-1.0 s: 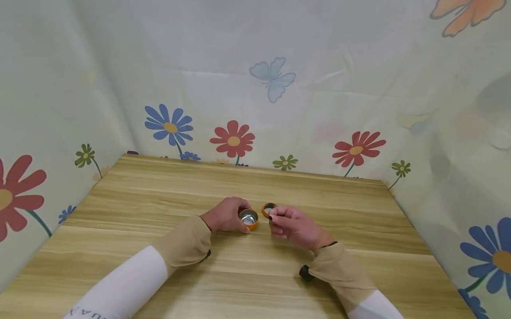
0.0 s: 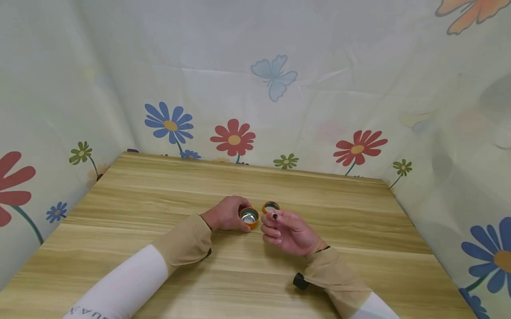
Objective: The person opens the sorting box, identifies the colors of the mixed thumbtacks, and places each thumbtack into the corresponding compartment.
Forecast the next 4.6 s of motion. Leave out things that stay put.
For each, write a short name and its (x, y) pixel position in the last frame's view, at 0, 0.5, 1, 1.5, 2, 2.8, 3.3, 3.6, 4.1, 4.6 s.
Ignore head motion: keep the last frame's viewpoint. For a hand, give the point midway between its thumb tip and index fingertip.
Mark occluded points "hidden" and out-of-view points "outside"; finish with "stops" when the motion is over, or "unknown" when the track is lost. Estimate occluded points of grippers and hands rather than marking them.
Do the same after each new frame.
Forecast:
black thumbtack: (275, 216) (275, 214) (276, 214) (275, 213) (276, 212) (274, 214) (274, 213) (271, 215) (268, 214) (260, 212)
right hand: (278, 218) (277, 215) (277, 215) (277, 214) (278, 213) (277, 215) (277, 215) (275, 217) (271, 215) (266, 212)

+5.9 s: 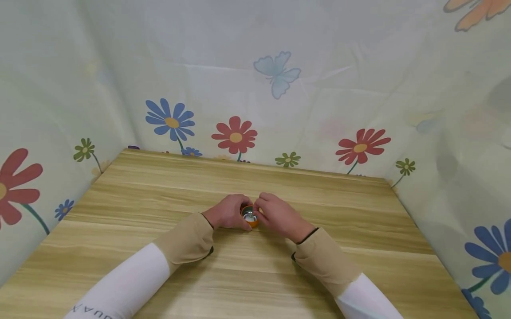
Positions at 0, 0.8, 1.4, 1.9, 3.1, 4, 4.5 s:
right hand: (259, 212) (262, 211) (262, 213) (263, 210) (261, 211) (279, 226) (280, 229)

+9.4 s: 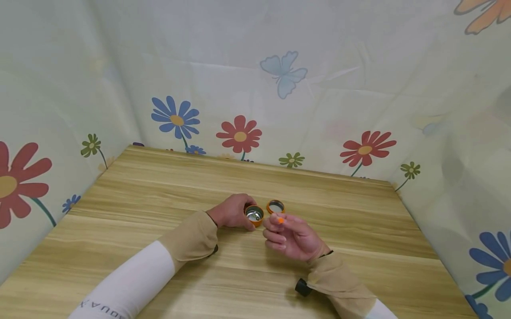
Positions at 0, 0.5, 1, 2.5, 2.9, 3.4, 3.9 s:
right hand: (282, 221) (283, 221) (283, 221) (264, 214) stops

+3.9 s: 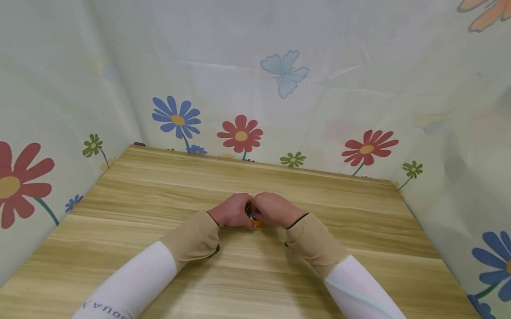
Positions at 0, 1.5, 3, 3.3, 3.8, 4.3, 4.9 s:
blue thumbtack: (288, 233) (288, 233) hidden hidden hidden hidden (279, 222)
right hand: (262, 211) (275, 216) (297, 226) (297, 225) (293, 223) (288, 220) (284, 220)

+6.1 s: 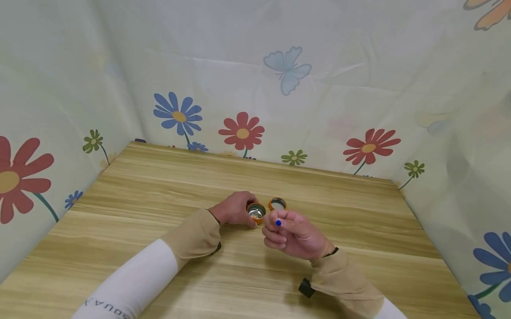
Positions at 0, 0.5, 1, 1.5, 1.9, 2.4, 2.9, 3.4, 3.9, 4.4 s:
blue thumbtack: (278, 223) (275, 219) (277, 216) (278, 212) (279, 213) (279, 211) (285, 192) (275, 190) (269, 193) hidden
right hand: (280, 222) (280, 221) (280, 216) (280, 213) (280, 213) (281, 212) (290, 196) (280, 192) (274, 194) (262, 204)

